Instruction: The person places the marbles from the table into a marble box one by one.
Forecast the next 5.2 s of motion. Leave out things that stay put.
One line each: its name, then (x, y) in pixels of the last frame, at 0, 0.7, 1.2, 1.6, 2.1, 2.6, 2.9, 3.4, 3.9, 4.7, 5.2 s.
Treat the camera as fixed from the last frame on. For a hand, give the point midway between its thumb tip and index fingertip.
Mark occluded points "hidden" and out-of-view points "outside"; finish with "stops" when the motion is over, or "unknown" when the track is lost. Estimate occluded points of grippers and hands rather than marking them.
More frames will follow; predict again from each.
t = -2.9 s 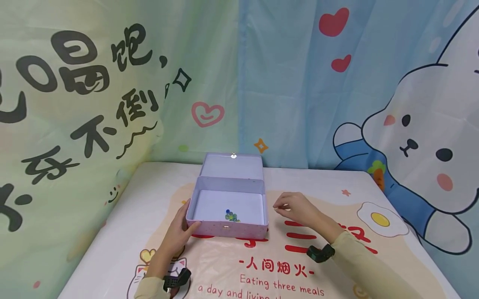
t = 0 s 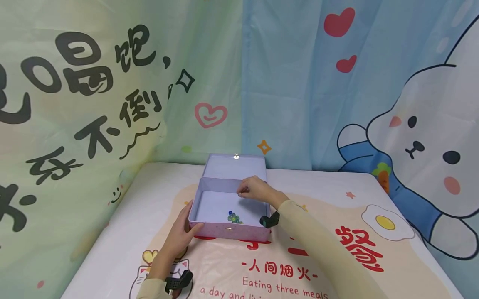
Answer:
clear greenish glass marble: (239, 194) (242, 205) (243, 207) (242, 206) hidden hidden hidden hidden hidden hidden hidden
right hand: (245, 194) (248, 204) (249, 205) (248, 205) (248, 197) (263, 188) (280, 188) (298, 200) (306, 212) (305, 216) (305, 217)

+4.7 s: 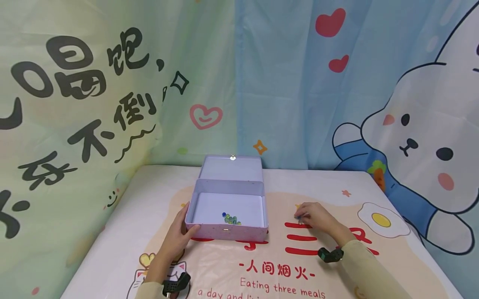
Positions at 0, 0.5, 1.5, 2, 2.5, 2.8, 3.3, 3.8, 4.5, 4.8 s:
blue glass marble: (299, 217) (298, 217) (294, 214) (290, 210) (284, 208) (280, 206) (272, 204) (263, 201) (250, 195) (247, 193)
right hand: (301, 216) (301, 216) (299, 213) (294, 210) (288, 208) (285, 207) (277, 205) (269, 201) (257, 195) (254, 192)

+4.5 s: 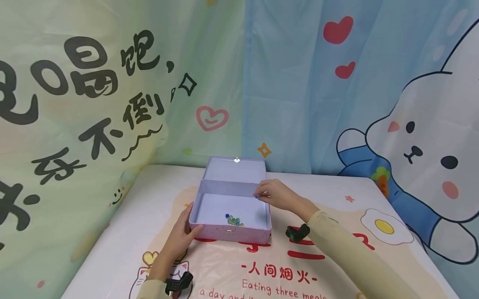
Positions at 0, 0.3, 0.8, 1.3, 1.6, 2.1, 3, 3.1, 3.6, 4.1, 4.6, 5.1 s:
blue glass marble: (257, 196) (255, 193) (249, 191) (248, 189) (245, 192) (246, 198) (248, 203) (240, 206) (240, 206) (240, 206) (240, 206) hidden
right hand: (261, 197) (258, 194) (253, 191) (251, 190) (248, 193) (248, 200) (250, 202) (250, 200) (259, 189) (288, 198) (302, 218) (304, 224)

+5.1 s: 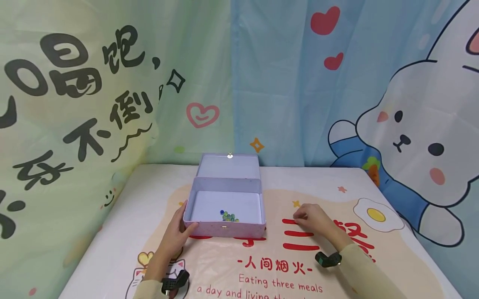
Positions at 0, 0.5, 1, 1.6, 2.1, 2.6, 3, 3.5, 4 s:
clear glass marble: (296, 218) (296, 220) (291, 214) (282, 209) (269, 205) (252, 204) (243, 201) (238, 197) (235, 197)
right hand: (298, 217) (299, 219) (295, 215) (285, 208) (273, 205) (257, 205) (250, 201) (244, 196) (242, 197)

